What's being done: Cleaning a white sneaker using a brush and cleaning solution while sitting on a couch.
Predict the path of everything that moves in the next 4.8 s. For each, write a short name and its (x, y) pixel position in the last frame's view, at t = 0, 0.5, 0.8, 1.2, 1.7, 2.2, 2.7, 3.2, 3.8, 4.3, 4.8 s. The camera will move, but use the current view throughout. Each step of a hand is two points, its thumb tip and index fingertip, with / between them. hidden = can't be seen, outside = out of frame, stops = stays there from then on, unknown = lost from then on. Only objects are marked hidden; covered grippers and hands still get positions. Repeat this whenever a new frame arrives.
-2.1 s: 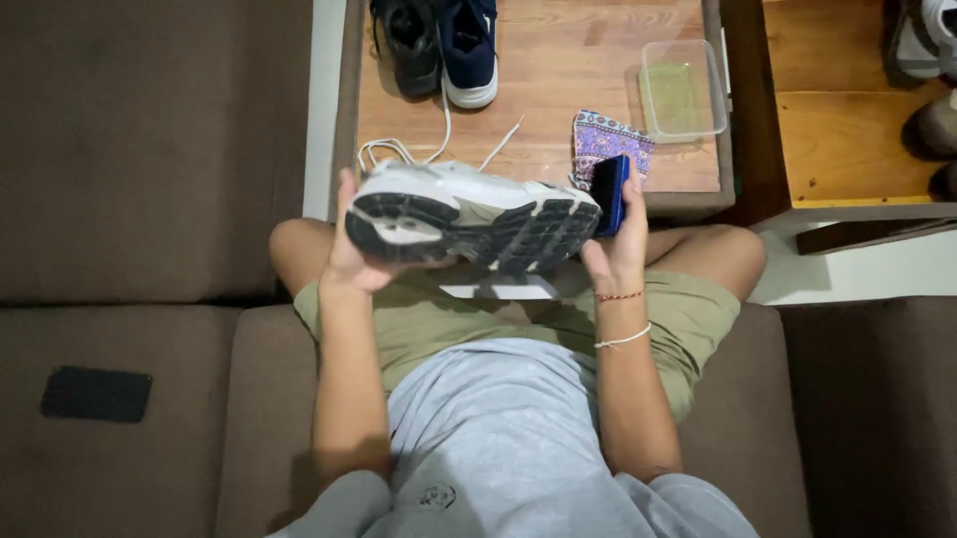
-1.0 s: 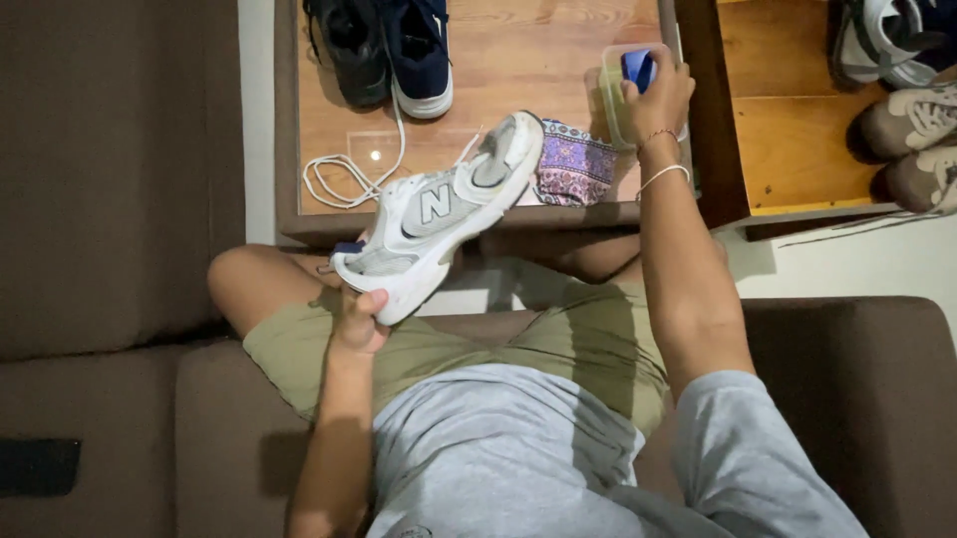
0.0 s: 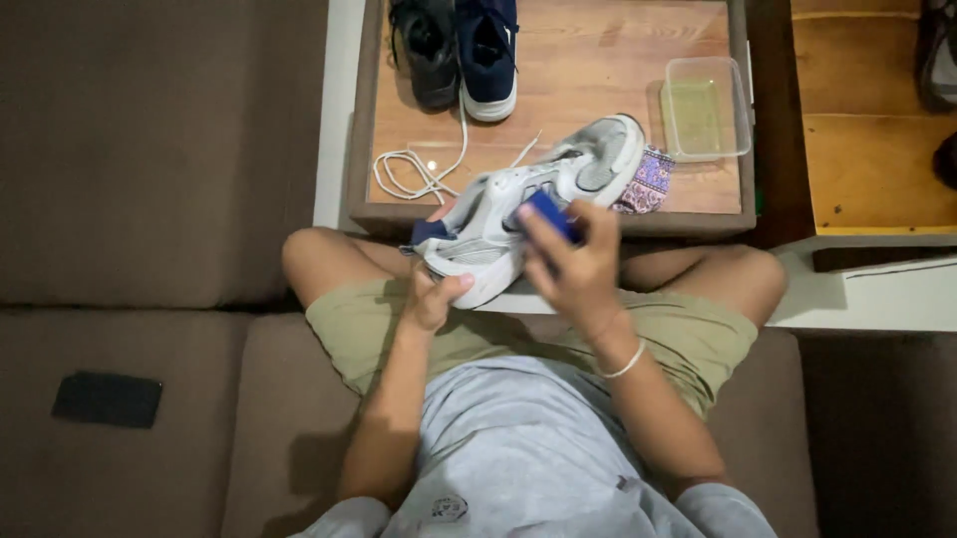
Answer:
white sneaker: (516, 209) (532, 218) (521, 232) (519, 238) (520, 235) (524, 244) (516, 238) (515, 218) (522, 230) (528, 230) (549, 224)
blue scrub brush: (547, 218) (536, 259) (639, 203) (677, 214) (632, 226) (613, 240) (610, 224) (547, 228) (595, 214) (569, 240) (524, 291)
left hand: (476, 275)/(451, 199) (484, 297)/(458, 212) (466, 302)/(441, 212) (458, 308)/(440, 216) (460, 308)/(437, 216) (465, 320)/(442, 221) (473, 306)/(440, 220) (468, 287)/(451, 226) (482, 301)/(450, 215) (493, 304)/(461, 212) (499, 306)/(469, 242)
right hand: (531, 245)/(524, 212) (521, 277)/(513, 246) (621, 213)/(633, 175) (655, 219)/(680, 184) (610, 238)/(623, 206) (594, 257)/(601, 224) (594, 241)/(602, 209) (530, 248)/(529, 219) (583, 219)/(594, 185) (558, 252)/(564, 220) (511, 309)/(503, 275)

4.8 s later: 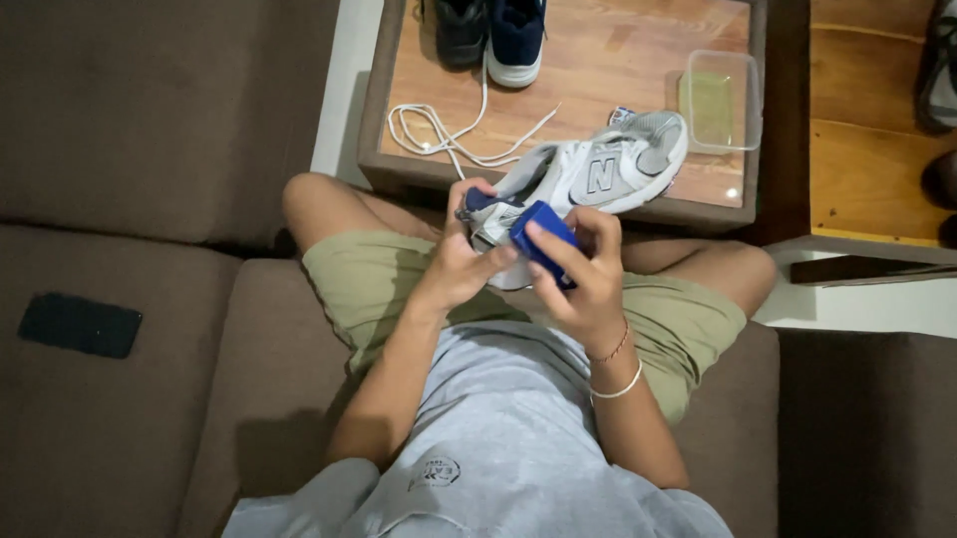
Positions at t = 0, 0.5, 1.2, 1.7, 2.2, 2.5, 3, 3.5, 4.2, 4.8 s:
white sneaker: (576, 182) (568, 172) (578, 147) (628, 180) (640, 66) (603, 37) (576, 39) (522, 70) (542, 126) (540, 116)
blue scrub brush: (547, 242) (569, 223) (611, 227) (703, 190) (691, 78) (641, 68) (619, 86) (604, 105) (626, 105) (569, 158)
left hand: (518, 257)/(491, 195) (485, 213)/(496, 200) (516, 177)/(525, 179) (629, 193)/(590, 144) (655, 35)/(616, 56) (616, 8)/outside outside (513, 40)/(439, 7) (475, 127)/(462, 136) (443, 143)/(423, 141)
right hand: (531, 261)/(529, 224) (555, 239)/(560, 202) (595, 234)/(614, 201) (700, 206)/(744, 172) (669, 89)/(706, 47) (622, 85)/(651, 53) (608, 97)/(633, 70) (595, 117)/(613, 88) (612, 127)/(624, 90) (551, 176)/(564, 140)

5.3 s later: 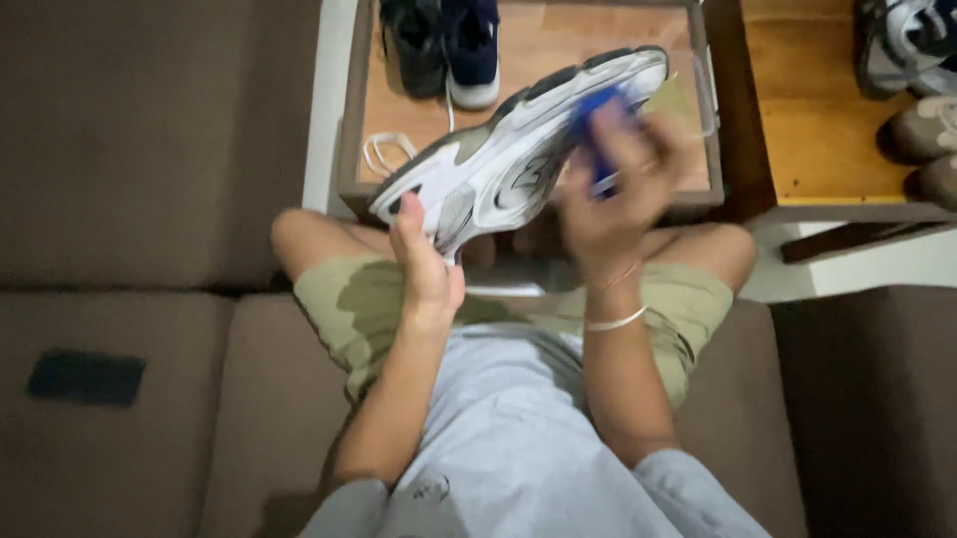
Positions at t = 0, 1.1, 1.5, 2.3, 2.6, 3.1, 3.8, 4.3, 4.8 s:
white sneaker: (516, 152) (530, 162) (520, 170) (529, 162) (520, 155) (498, 155) (524, 163) (522, 156) (504, 175)
blue scrub brush: (603, 138) (686, 119) (671, 125) (669, 117) (523, 190) (523, 189) (505, 199) (501, 192) (535, 182)
left hand: (403, 190)/(419, 169) (418, 188)/(450, 184) (418, 184)/(441, 177) (420, 182)/(457, 183) (437, 193)/(417, 190) (452, 203)/(403, 182) (446, 202)/(409, 183) (429, 180)/(435, 188) (443, 180)/(421, 184)
right hand: (582, 151)/(597, 113) (641, 132)/(682, 93) (647, 139)/(684, 98) (641, 123)/(680, 87) (508, 206)/(509, 170) (511, 204)/(515, 168) (494, 214)/(491, 179) (492, 206)/(485, 171) (516, 193)/(530, 159)

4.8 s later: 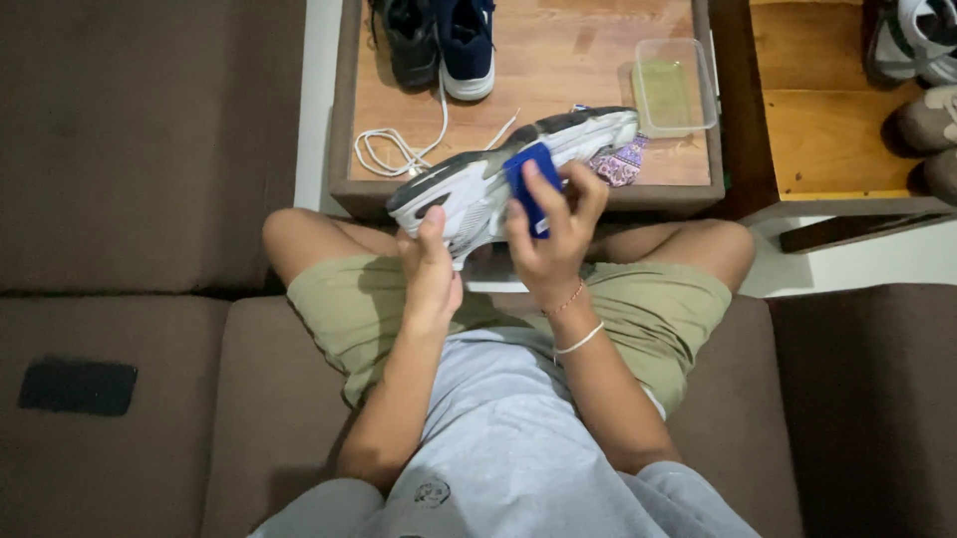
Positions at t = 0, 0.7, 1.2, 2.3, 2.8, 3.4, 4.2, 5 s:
white sneaker: (501, 176) (458, 129) (466, 116) (492, 163) (487, 167) (496, 160) (530, 161) (528, 157)
blue scrub brush: (534, 188) (674, 66) (681, 62) (635, 90) (633, 111) (554, 151) (685, 123) (582, 161)
left hand: (437, 185)/(415, 186) (356, 158)/(391, 141) (375, 147)/(408, 133) (410, 193)/(428, 183) (430, 200)/(385, 172) (428, 187)/(415, 171) (421, 205)/(461, 195) (420, 184)/(469, 190)
right hand: (514, 199)/(528, 165) (671, 74)/(678, 54) (676, 72)/(690, 50) (613, 99)/(639, 56) (614, 117)/(644, 76) (536, 161)/(550, 122) (663, 143)/(704, 112) (569, 185)/(571, 151)

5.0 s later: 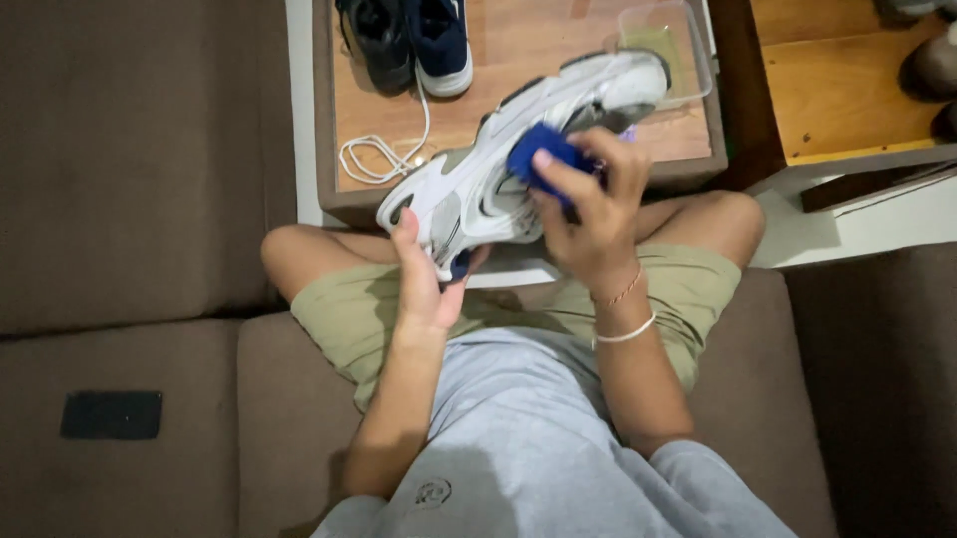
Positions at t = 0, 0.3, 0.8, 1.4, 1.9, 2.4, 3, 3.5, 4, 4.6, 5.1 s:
white sneaker: (505, 157) (501, 141) (496, 144) (534, 132) (506, 126) (491, 121) (418, 101) (421, 73) (454, 106) (465, 112) (491, 91)
blue scrub brush: (549, 164) (499, 186) (550, 140) (527, 178) (516, 200) (517, 191) (592, 101) (678, 22) (517, 99) (518, 97) (567, 78)
left hand: (396, 198)/(451, 195) (379, 197)/(438, 185) (381, 202)/(434, 190) (431, 195)/(491, 220) (435, 198)/(487, 218) (434, 202)/(479, 214) (341, 171)/(379, 147) (424, 86)/(352, 56) (421, 80)/(414, 75) (445, 96)/(417, 79) (493, 90)/(456, 50)
right hand: (538, 190)/(535, 156) (497, 209)/(482, 194) (545, 169)/(541, 140) (518, 208)/(523, 174) (509, 223)/(498, 202) (521, 214)/(508, 193) (582, 124)/(608, 79) (669, 34)/(687, 1) (510, 107)/(518, 67) (506, 106)/(523, 66) (567, 98)/(579, 48)

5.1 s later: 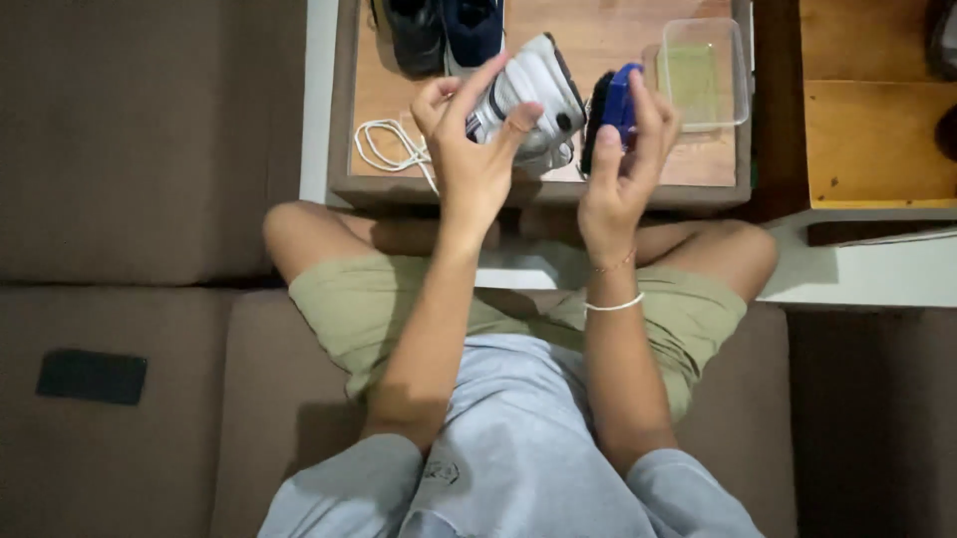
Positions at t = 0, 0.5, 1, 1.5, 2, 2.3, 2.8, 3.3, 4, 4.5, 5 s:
white sneaker: (531, 108) (545, 144) (498, 187) (487, 205) (487, 176) (487, 191) (502, 187) (506, 156) (514, 134) (508, 140) (487, 194)
blue scrub brush: (616, 108) (605, 116) (549, 165) (522, 186) (489, 209) (568, 160) (591, 169) (612, 114) (714, 49) (626, 89) (558, 97)
left hand: (535, 108)/(500, 58) (526, 118)/(504, 90) (484, 139)/(455, 163) (518, 244)/(443, 178) (483, 245)/(449, 193) (474, 257)/(419, 204) (482, 255)/(435, 191) (460, 247)/(435, 176) (462, 217)/(436, 156) (471, 243)/(437, 184) (433, 281)/(436, 241)
right hand: (613, 129)/(633, 78) (605, 126)/(589, 79) (561, 169)/(568, 127) (525, 200)/(530, 160) (475, 230)/(472, 191) (560, 173)/(565, 136) (575, 180)/(586, 144) (599, 135)/(596, 97) (701, 58)/(717, 34) (607, 106)/(610, 63) (545, 139)/(522, 99)

